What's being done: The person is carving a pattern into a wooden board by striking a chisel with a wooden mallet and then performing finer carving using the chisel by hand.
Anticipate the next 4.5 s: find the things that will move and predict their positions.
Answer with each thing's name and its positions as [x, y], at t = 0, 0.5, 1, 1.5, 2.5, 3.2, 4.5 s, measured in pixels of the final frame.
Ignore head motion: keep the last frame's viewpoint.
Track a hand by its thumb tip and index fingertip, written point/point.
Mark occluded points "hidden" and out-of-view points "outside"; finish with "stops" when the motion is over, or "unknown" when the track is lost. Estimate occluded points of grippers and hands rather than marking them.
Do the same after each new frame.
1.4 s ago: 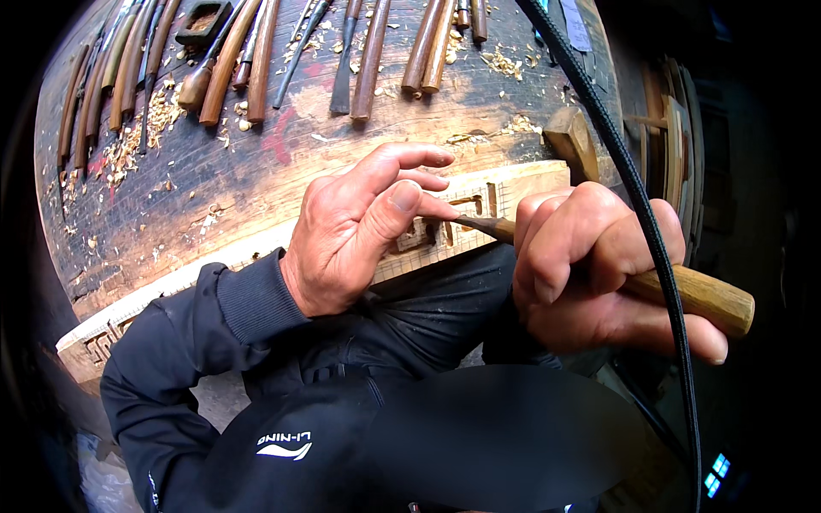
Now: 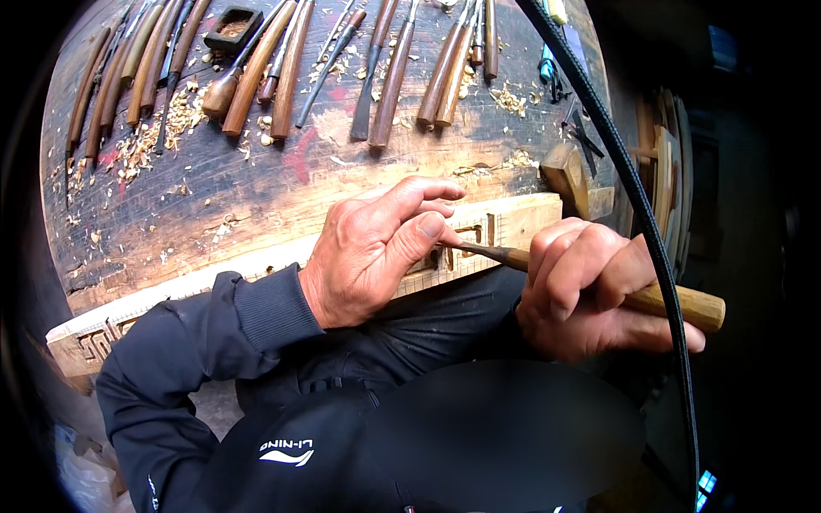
chisel with light wooden handle: [588, 278] [579, 273] [577, 288] [555, 306] [580, 278] [547, 309] [578, 273]
left hand: [438, 215]/[445, 190] [435, 209]/[442, 196] [431, 206]/[438, 196] [435, 209]/[438, 193] [426, 198]/[441, 197] [430, 198]/[440, 183] [433, 213]/[448, 183]
right hand: [685, 367]/[601, 295] [699, 351]/[600, 296] [677, 380]/[580, 295] [629, 413]/[547, 313] [673, 365]/[588, 281] [609, 424]/[530, 319] [689, 354]/[594, 281]

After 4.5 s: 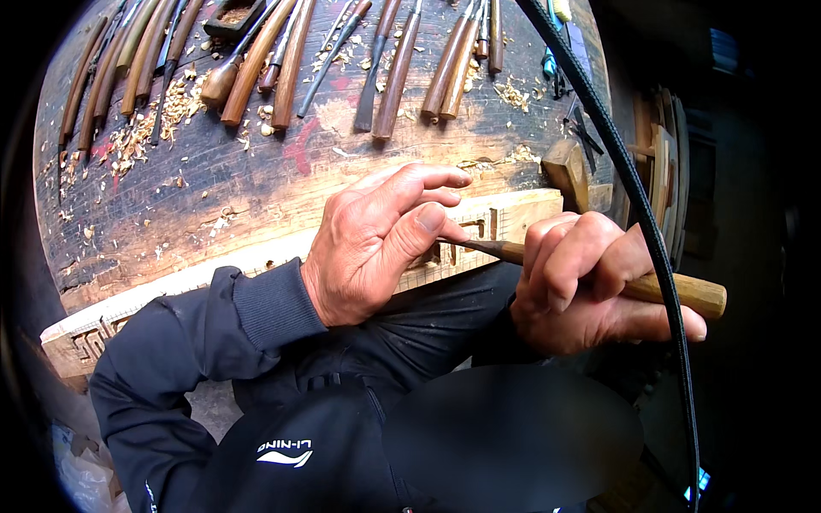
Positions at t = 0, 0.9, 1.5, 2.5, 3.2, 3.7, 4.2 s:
chisel with light wooden handle: [585, 271] [605, 278] [596, 269] [582, 280] [583, 276] [576, 291] [593, 334]
left hand: [441, 207]/[454, 177] [448, 220]/[459, 173] [447, 213]/[455, 175] [442, 208]/[449, 167] [446, 208]/[453, 176] [439, 202]/[445, 181] [439, 260]/[456, 205]
right hand: [691, 352]/[601, 278] [695, 376]/[618, 297] [703, 348]/[601, 279] [673, 387]/[600, 308] [689, 358]/[609, 290] [660, 388]/[569, 300] [652, 460]/[618, 385]

